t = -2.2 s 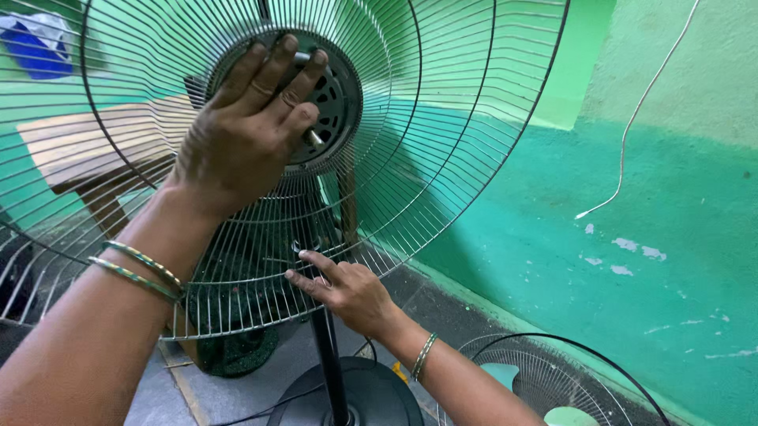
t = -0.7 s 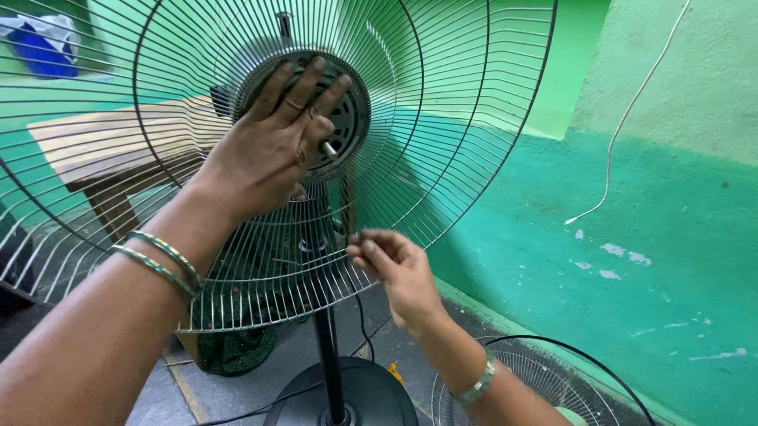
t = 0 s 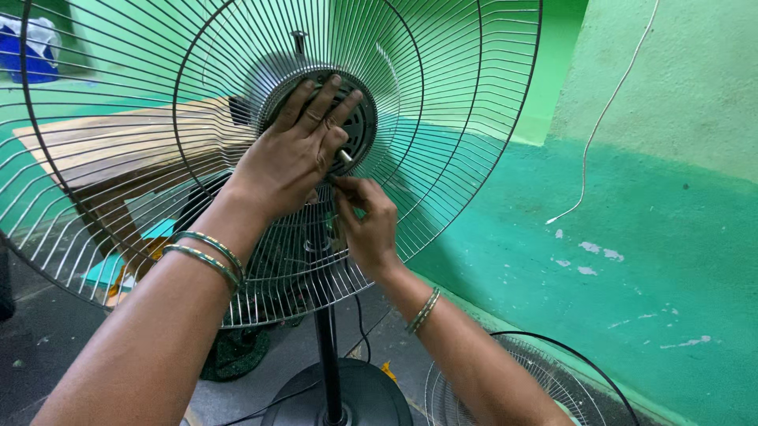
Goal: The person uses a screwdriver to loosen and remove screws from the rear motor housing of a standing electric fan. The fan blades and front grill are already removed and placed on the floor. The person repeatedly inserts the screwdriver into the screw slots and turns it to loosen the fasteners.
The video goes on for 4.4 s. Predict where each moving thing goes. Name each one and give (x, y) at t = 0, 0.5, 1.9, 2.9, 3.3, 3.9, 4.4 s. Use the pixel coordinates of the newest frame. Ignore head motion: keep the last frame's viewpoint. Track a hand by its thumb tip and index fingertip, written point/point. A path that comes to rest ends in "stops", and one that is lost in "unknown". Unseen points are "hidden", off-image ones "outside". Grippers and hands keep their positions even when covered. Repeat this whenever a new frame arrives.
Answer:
round wire rear fan grill: (315, 122) (316, 122) (323, 130) (326, 134) stops
left hand: (320, 151)/(341, 118) (324, 154)/(336, 123) (336, 172)/(354, 131) (337, 176)/(353, 135) (340, 171)/(351, 135) stops
right hand: (336, 192)/(334, 184) (333, 187)/(336, 180) (330, 195)/(333, 187) (332, 193)/(337, 189) (337, 193)/(339, 185) (334, 193)/(339, 183) (334, 195)/(342, 197)

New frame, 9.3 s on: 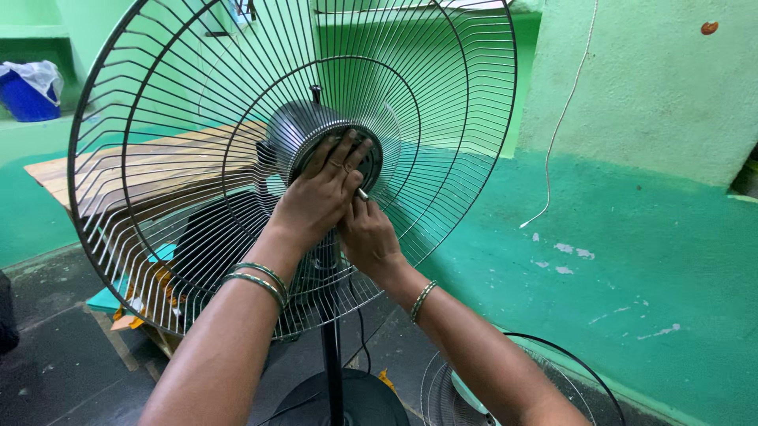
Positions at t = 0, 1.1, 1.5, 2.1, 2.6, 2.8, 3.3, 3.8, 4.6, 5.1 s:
left hand: (347, 191)/(355, 170) (350, 191)/(356, 165) (346, 188)/(355, 163) (344, 187)/(351, 165) (336, 187)/(353, 162) (332, 190)/(360, 159) (348, 267)/(371, 234) outside/(397, 401) outside outside
right hand: (342, 224)/(345, 201) (342, 209)/(345, 208) (341, 209)/(345, 208) (342, 210)/(346, 205) (358, 240)/(361, 231) (360, 247)/(367, 233) (385, 292)/(389, 284) (408, 424)/(411, 417) outside outside

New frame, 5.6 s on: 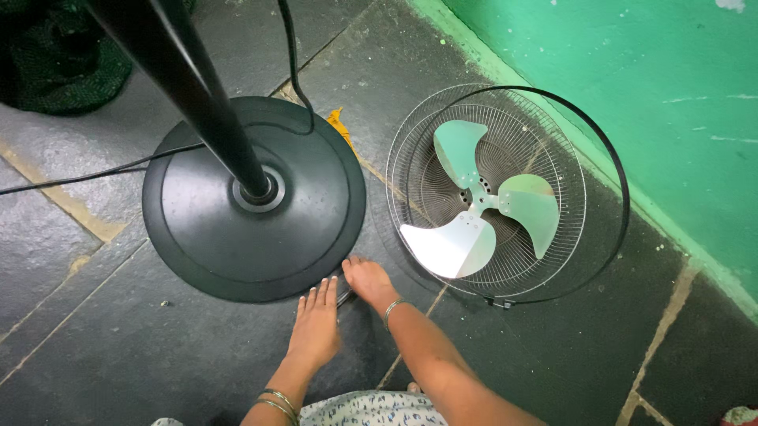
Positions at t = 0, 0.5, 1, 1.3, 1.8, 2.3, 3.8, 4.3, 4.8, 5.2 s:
right hand: (354, 272)/(352, 265) (331, 272)/(335, 268) unknown

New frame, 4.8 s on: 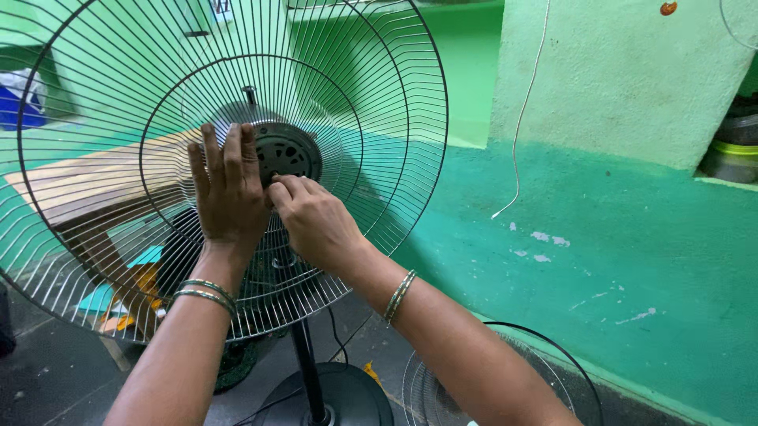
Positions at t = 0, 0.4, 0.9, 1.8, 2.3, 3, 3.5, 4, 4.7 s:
small metal screw: hidden (287, 158) (277, 138) (270, 135) hidden hidden (272, 133) stops
left hand: (275, 170)/(242, 126) (287, 176)/(243, 125) (293, 179)/(246, 126) (288, 173)/(247, 124) (280, 168)/(253, 125) (283, 163)/(254, 124) (293, 168)/(254, 126) (283, 165)/(253, 125) (276, 161)/(251, 125)
right hand: (292, 208)/(277, 187) (296, 165)/(294, 154) (283, 145)/(285, 137) (271, 137)/(285, 138) (267, 133)/(277, 148) (268, 134)/(279, 134) (274, 136)/(285, 133) (273, 127)/(283, 133) (270, 134)/(287, 136)

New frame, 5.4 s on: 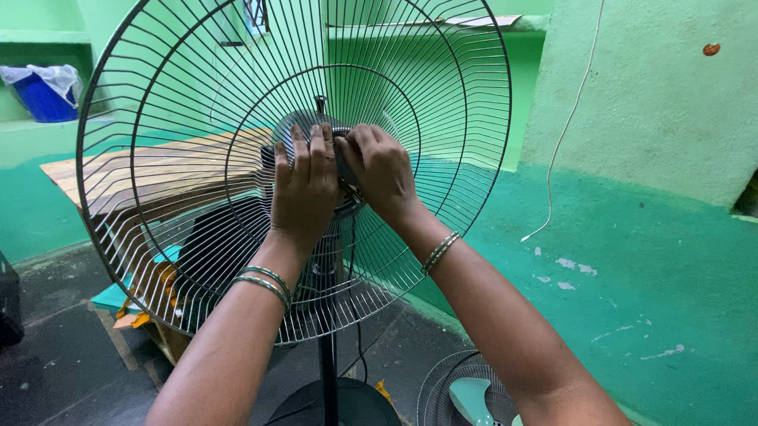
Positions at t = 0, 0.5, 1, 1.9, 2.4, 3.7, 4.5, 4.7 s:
right hand: (342, 141)/(353, 144) (346, 145)/(350, 139) (344, 148)/(345, 137) (347, 154)/(349, 136) (346, 143)/(352, 136) (345, 146)/(351, 133) stops

